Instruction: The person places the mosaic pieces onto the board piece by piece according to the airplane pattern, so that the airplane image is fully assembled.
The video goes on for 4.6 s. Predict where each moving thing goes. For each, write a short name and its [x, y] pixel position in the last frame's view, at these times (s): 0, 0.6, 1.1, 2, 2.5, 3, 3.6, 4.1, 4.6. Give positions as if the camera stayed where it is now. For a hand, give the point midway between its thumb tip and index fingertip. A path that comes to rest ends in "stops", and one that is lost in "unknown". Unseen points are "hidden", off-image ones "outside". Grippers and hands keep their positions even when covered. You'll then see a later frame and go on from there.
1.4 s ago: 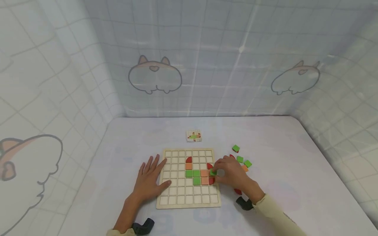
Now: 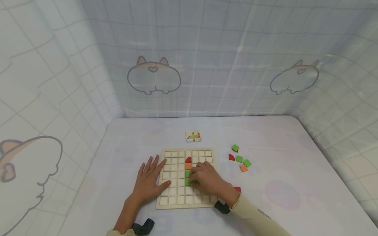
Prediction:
orange square tile: [243, 168] [243, 168] [243, 168] [241, 167] [213, 172] [189, 189] stops
right hand: [183, 186] [187, 185] [219, 176] [237, 171] [210, 175] [187, 192] [182, 194] [207, 188] [232, 196]

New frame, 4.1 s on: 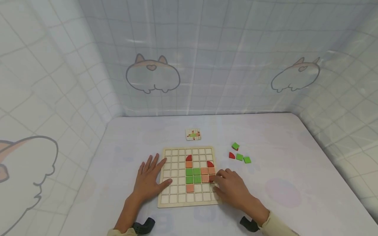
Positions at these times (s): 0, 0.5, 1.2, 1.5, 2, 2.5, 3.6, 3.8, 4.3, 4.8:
red quarter-circle tile: [238, 188] [238, 188] [222, 189] [205, 193] [191, 196] stops
green square tile: [247, 159] [247, 159] [247, 159] [247, 159] [247, 159] [247, 159] [247, 159] [247, 159] [247, 162] [228, 168]
right hand: [208, 187] [233, 195] [215, 191] [199, 195] [185, 197] [184, 200] [209, 184] [219, 176] [239, 165] [223, 171]

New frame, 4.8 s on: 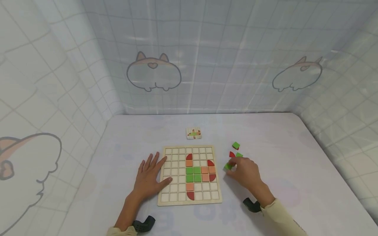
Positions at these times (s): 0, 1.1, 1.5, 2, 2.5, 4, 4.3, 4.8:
green square tile: [228, 167] [182, 171] stops
green square tile: [239, 155] [239, 155] [239, 155] [239, 156] [238, 156] [182, 180] stops
right hand: [223, 170] [177, 173] [192, 170] [223, 161] [234, 162] [177, 184] [175, 183] [183, 179]

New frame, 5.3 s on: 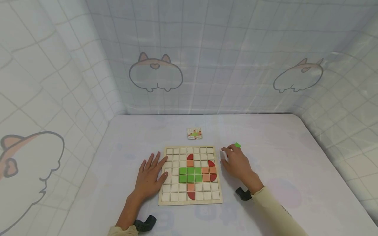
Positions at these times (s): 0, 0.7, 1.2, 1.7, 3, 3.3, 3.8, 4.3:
red quarter-circle tile: [228, 154] [225, 154] [214, 153] [180, 162] [175, 173] stops
right hand: [217, 157] [221, 157] [208, 155] [176, 163] [169, 174] [172, 172] [204, 154] [230, 149]

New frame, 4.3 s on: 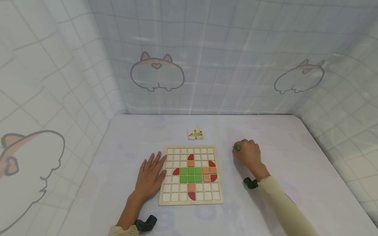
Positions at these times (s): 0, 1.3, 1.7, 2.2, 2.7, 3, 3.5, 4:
green square tile: [237, 147] [175, 178] stops
red quarter-circle tile: [238, 149] [238, 149] [238, 149] [238, 149] [236, 148] [235, 147] [229, 147] hidden
right hand: [231, 149] [166, 180] [168, 183] [176, 173] [218, 145] [230, 146] [223, 149] unknown

